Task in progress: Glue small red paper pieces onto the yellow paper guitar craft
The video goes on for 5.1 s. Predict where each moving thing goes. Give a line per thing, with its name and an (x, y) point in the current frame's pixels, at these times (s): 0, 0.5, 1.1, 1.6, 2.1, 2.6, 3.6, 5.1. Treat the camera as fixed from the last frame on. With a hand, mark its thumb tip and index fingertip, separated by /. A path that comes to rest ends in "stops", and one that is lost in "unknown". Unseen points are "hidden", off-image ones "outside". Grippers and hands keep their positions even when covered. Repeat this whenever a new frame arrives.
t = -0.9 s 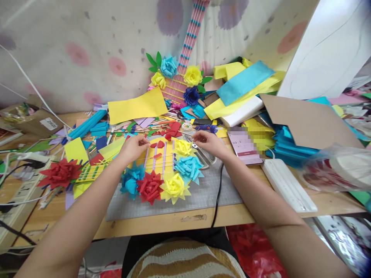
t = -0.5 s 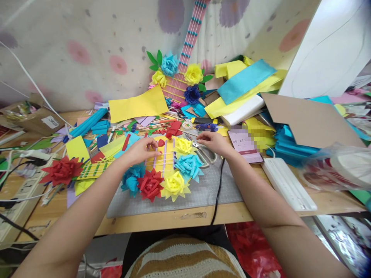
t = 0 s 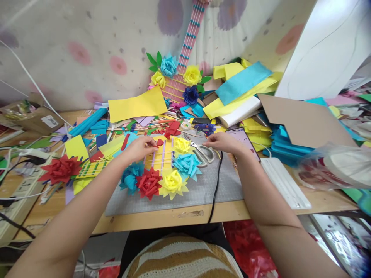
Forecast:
blue hot glue gun: (206, 128) (206, 130) (197, 135) (193, 138) (192, 139) (192, 138) (192, 139) (202, 127)
small red paper pieces: (159, 143) (160, 142) (166, 143) (168, 142) (167, 143) (168, 144) (167, 142) (167, 134)
left hand: (158, 148)/(154, 148) (160, 141)/(160, 141) (165, 146)/(162, 137) (168, 144)/(162, 135) (169, 145)/(163, 135) (169, 146)/(163, 136) (168, 144)/(162, 134) (165, 144)/(172, 125)
right hand: (201, 144)/(211, 147) (201, 137)/(207, 136) (195, 143)/(193, 140) (189, 146)/(189, 143) (189, 146)/(188, 141) (189, 145)/(188, 140) (189, 146)/(189, 142) (170, 140)/(169, 128)

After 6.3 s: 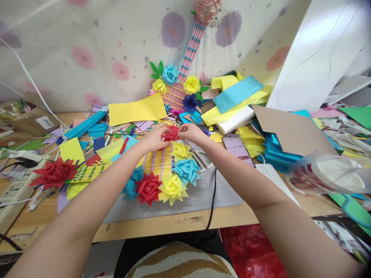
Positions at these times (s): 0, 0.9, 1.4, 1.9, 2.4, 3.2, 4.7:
left hand: (168, 142)/(172, 134) (167, 140)/(168, 141) (167, 140)/(168, 141) (166, 140)/(166, 139) (171, 145)/(173, 132) (169, 146)/(172, 133) (168, 146)/(171, 135)

